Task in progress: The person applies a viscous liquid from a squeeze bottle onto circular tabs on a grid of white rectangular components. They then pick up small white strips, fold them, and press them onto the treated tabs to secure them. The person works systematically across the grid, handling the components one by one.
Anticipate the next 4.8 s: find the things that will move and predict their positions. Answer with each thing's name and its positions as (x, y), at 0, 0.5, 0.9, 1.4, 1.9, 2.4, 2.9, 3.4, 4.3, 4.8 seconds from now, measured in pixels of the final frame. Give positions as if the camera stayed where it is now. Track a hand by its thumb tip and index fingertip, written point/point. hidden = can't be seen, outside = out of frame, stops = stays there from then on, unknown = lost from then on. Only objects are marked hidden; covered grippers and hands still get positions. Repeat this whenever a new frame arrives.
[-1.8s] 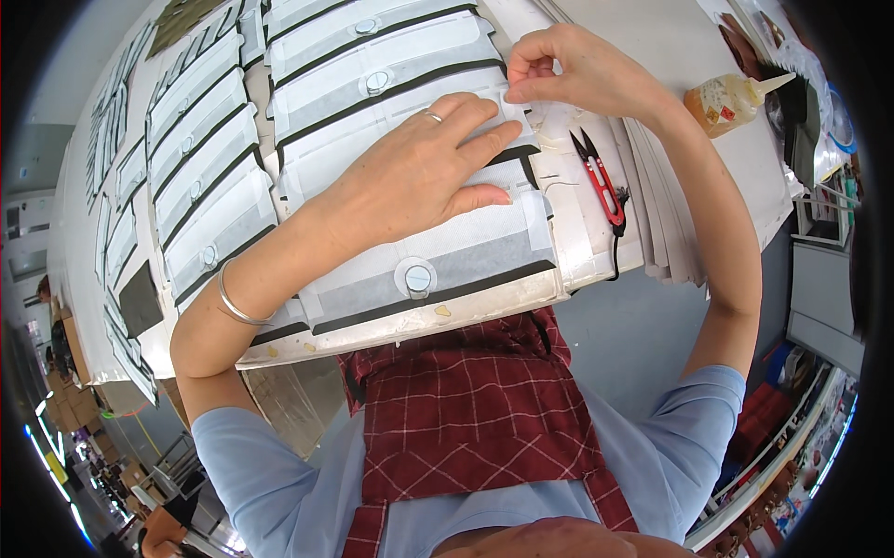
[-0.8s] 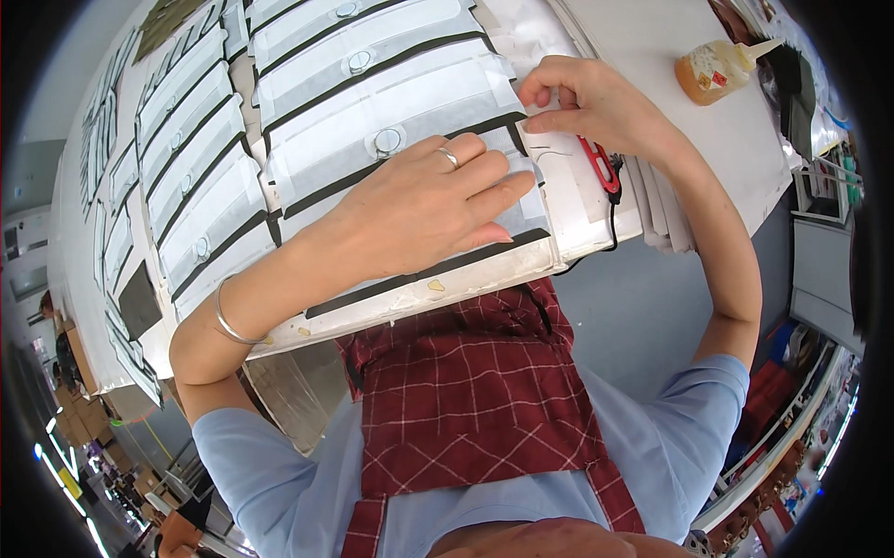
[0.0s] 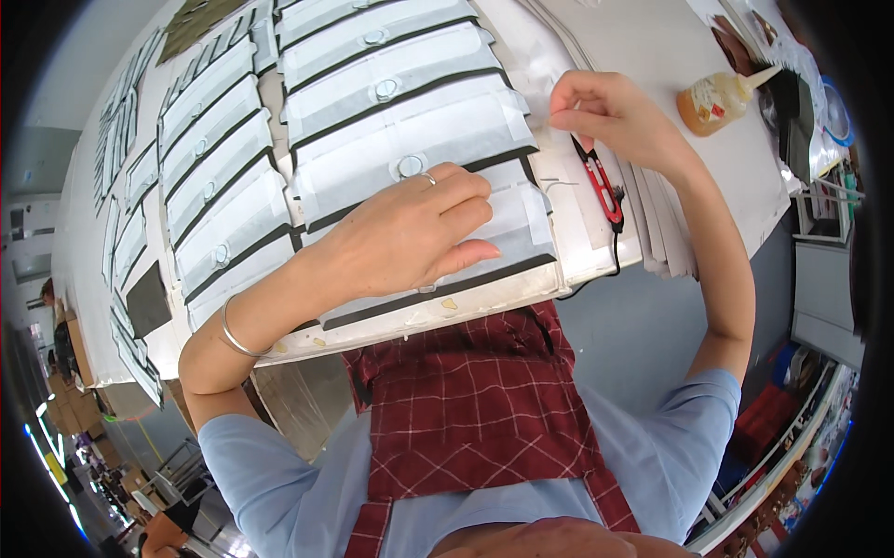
left hand: (479, 259)/(480, 218) (469, 103)/(466, 64) (477, 107)/(479, 62) (486, 112)/(486, 65) (473, 78)/(469, 57) (413, 37)/(412, 25) (450, 35)/(445, 12) (453, 38)/(443, 13) (464, 48)/(461, 17) (471, 39)/(458, 6)
right hand: (558, 128)/(558, 121) (491, 44)/(499, 44) (477, 42)/(484, 40) (503, 7)/(510, 7) (542, 47)/(571, 52) (509, 24)/(517, 25) (464, 11)/(471, 9) (476, 20)/(482, 15) (533, 60)/(535, 47) (530, 75)/(536, 68)

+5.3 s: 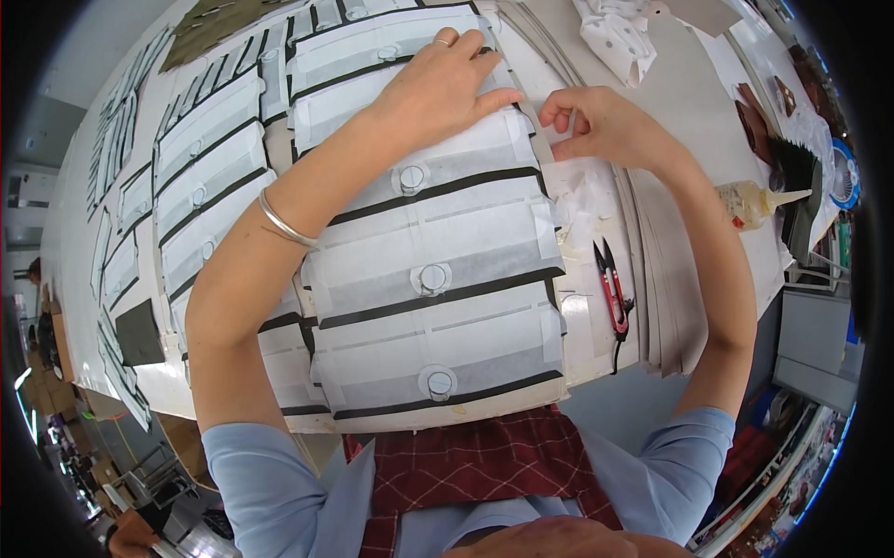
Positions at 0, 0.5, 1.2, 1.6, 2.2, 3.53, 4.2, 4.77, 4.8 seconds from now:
white panel with black edges: (207, 123) (207, 123) (207, 123) (207, 123) (207, 123) (195, 131) (197, 133) (171, 127) (174, 133)
left hand: (511, 101)/(492, 60) (499, 88)/(481, 53) (447, 52)/(460, 37) (434, 40)/(449, 24) (484, 78)/(472, 37) (180, 208)/(172, 201) (172, 163)/(182, 168) (159, 171)/(173, 164) (158, 169)/(173, 163)
right hand: (555, 141)/(560, 134) (582, 136)/(577, 130) (566, 94)/(567, 92) (475, 6)/(484, 16) (469, 16)/(476, 25) (250, 104)/(250, 68) (259, 107)/(241, 65) (197, 85)/(204, 79) (199, 92)/(206, 86)

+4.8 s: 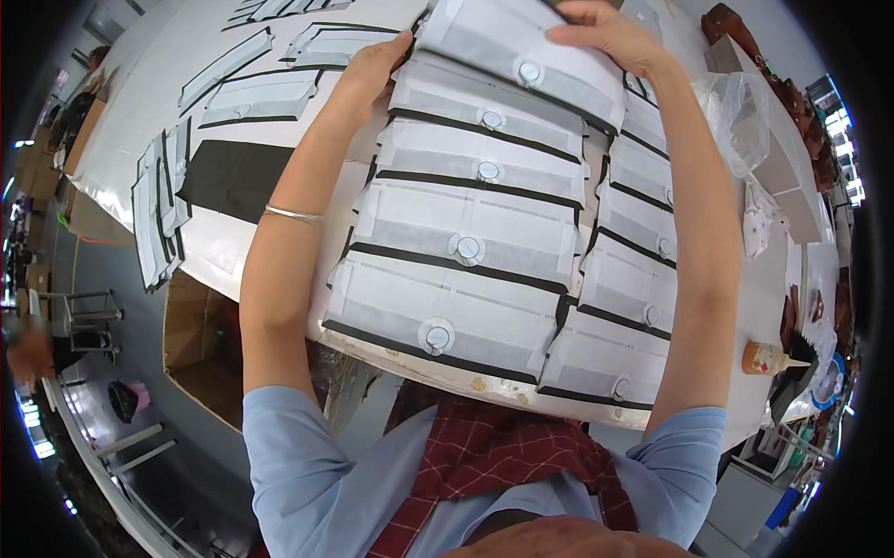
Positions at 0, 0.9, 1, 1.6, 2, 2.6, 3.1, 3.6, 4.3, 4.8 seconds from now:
white panel with black edges: (524, 49) (663, 58) (699, 70) (547, 70) (479, 91) (472, 100) (467, 121) stops
white panel with black edges: (489, 102) (590, 59) (624, 65) (489, 110) (466, 134) (454, 141) (459, 153) stops
white panel with black edges: (483, 155) (485, 156) (485, 153) (160, 128) (135, 232) (237, 165) (432, 68) (471, 64) (478, 89) (478, 89)
left hand: (419, 44)/(414, 51) (474, 123)/(459, 80) (473, 139)/(463, 94) (114, 129)/(111, 127) (107, 286)/(108, 288) (168, 204)/(162, 198) (373, 17)/outside (470, 23)/(464, 15) (447, 186)/(428, 153) (417, 210)/(400, 164)
right hand: (547, 40)/(548, 40) (670, 41)/(672, 31) (704, 48)/(704, 31) (570, 68)/(564, 50) (490, 98)/(484, 80) (474, 92)/(488, 83) outside (537, 58)/(533, 43) (560, 66)/(562, 39) (555, 204)/(561, 177)

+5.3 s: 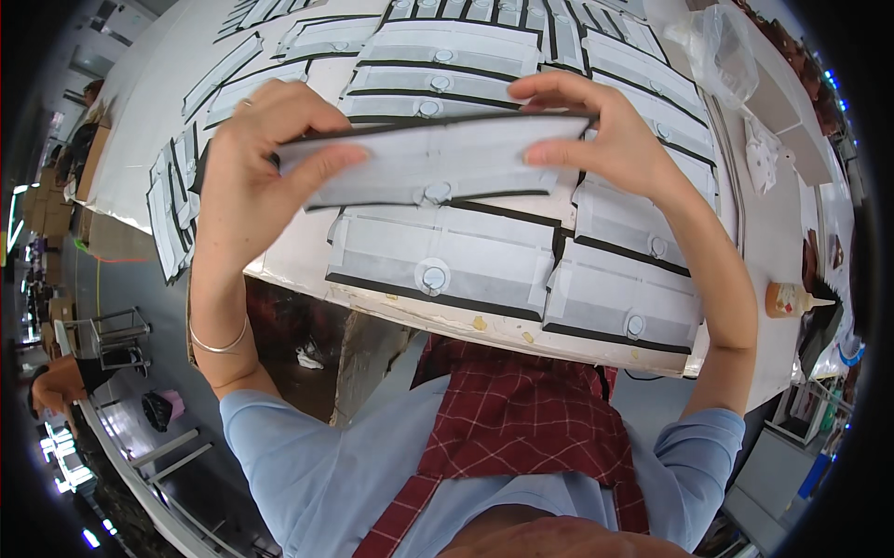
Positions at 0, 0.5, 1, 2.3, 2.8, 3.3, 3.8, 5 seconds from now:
white panel with black edges: (436, 163) (454, 6) (463, 28) stops
white panel with black edges: (441, 257) (445, 257) (413, 248) (570, 31) (691, 50) (692, 66) (732, 103) (732, 103)
white panel with black edges: (643, 70) (643, 70) (642, 65) (675, 61) (649, 43) stops
left hand: (356, 157)/(332, 134) (434, 213)/(433, 165) (375, 231)/(362, 207) outside (678, 85)/(653, 69) (667, 112)/(648, 78) (609, 121)/(607, 74) (577, 114)/(578, 108)
right hand: (527, 150)/(530, 98) (514, 7)/(523, 12) (633, 55)/(635, 34) (689, 39)/(678, 33) (683, 49)/(685, 39) (682, 64)/(692, 54) (694, 136)/(701, 127) (693, 167)/(700, 152)

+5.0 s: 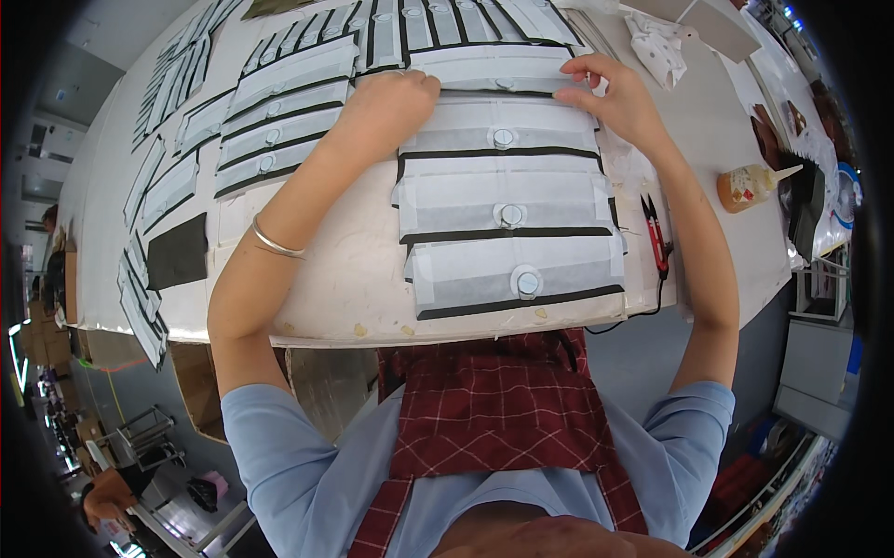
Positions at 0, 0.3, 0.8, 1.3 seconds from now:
white panel with black edges: (496, 71) (493, 91) (500, 96) (500, 96)
left hand: (417, 100)/(416, 94) (403, 111)/(410, 104) (427, 186)/(415, 150) (422, 232)/(411, 181)
right hand: (566, 92)/(569, 74) (577, 119)/(563, 105) (597, 158)/(593, 126) (590, 221)/(594, 177)

